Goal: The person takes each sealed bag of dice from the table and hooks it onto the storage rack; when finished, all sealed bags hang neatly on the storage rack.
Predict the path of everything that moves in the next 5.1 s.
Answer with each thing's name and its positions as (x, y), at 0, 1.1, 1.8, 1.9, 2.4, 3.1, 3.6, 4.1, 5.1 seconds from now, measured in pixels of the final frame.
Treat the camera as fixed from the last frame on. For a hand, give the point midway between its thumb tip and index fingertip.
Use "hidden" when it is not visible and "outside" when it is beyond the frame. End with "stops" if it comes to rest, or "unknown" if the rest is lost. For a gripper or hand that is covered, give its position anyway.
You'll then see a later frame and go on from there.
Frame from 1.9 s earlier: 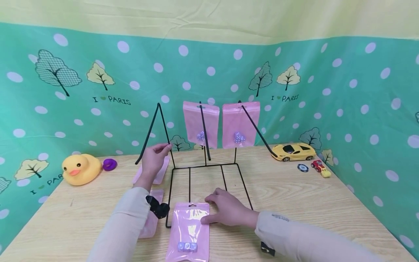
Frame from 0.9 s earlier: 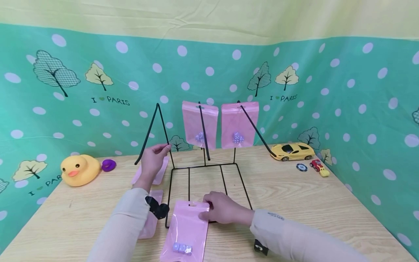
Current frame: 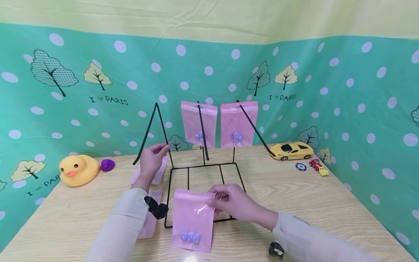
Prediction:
pink sealed bag of dice: (193, 221) (209, 197) (207, 191) (207, 190) (206, 188) (204, 157) (201, 144) (200, 136) (200, 128)
right hand: (204, 205) (223, 180) (225, 170) (225, 169) (222, 165) (216, 142) (212, 128) (210, 120) (209, 115)

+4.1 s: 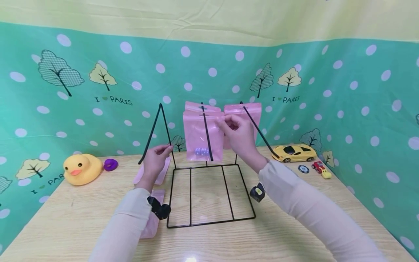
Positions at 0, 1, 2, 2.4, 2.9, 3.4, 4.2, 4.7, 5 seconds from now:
pink sealed bag of dice: (204, 137) (203, 129) stops
right hand: (214, 121) (213, 116) (216, 119) (220, 125) (226, 147) (236, 165) (237, 156) (236, 150) (236, 147)

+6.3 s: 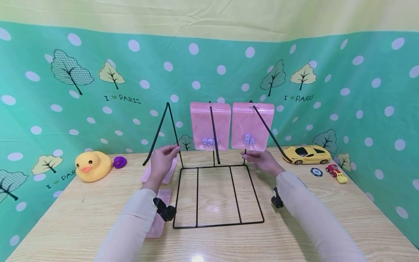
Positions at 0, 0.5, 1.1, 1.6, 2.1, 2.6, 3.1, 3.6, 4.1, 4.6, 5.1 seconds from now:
pink sealed bag of dice: (158, 217) (158, 217) (158, 217) (158, 217) (144, 216) (144, 216) (149, 214) (151, 218) (150, 220) (141, 215) hidden
left hand: (176, 147) (176, 148) (166, 155) (148, 181) (146, 194) (147, 198) (146, 198) (144, 195) (145, 198) (138, 190) (133, 183)

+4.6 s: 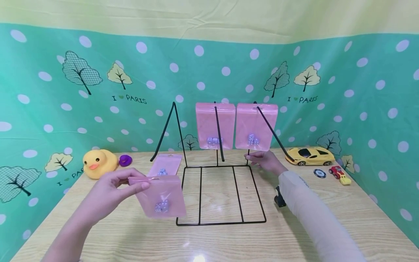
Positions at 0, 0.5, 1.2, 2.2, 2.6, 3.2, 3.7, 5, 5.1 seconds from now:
pink sealed bag of dice: (160, 196) (161, 193) (156, 187) (169, 152) (173, 140) (175, 131) (175, 128) stops
left hand: (144, 186) (140, 179) (142, 166) (156, 134) (160, 122) (162, 114) (162, 111) (143, 155) (143, 158)

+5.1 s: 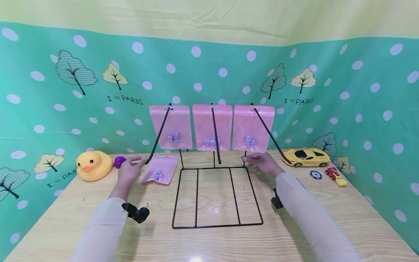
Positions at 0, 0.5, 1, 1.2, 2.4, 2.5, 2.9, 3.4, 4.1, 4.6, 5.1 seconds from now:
pink sealed bag of dice: (160, 170) (163, 168) (160, 176) (158, 178) (155, 183) (154, 184) (148, 190) (142, 196) (151, 207) (157, 205) (161, 193)
left hand: (138, 159) (148, 165) (146, 175) (144, 177) (142, 173) (140, 173) (135, 179) (130, 187) (128, 184) (137, 180) (141, 173)

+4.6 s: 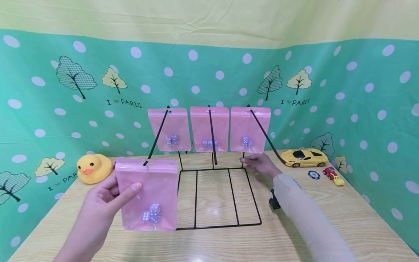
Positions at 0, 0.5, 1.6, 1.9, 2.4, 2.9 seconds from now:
pink sealed bag of dice: (148, 195) (150, 185) (165, 153) (166, 148) (168, 138) (169, 135)
left hand: (136, 181) (139, 175) (154, 148) (157, 141) (157, 131) (157, 128)

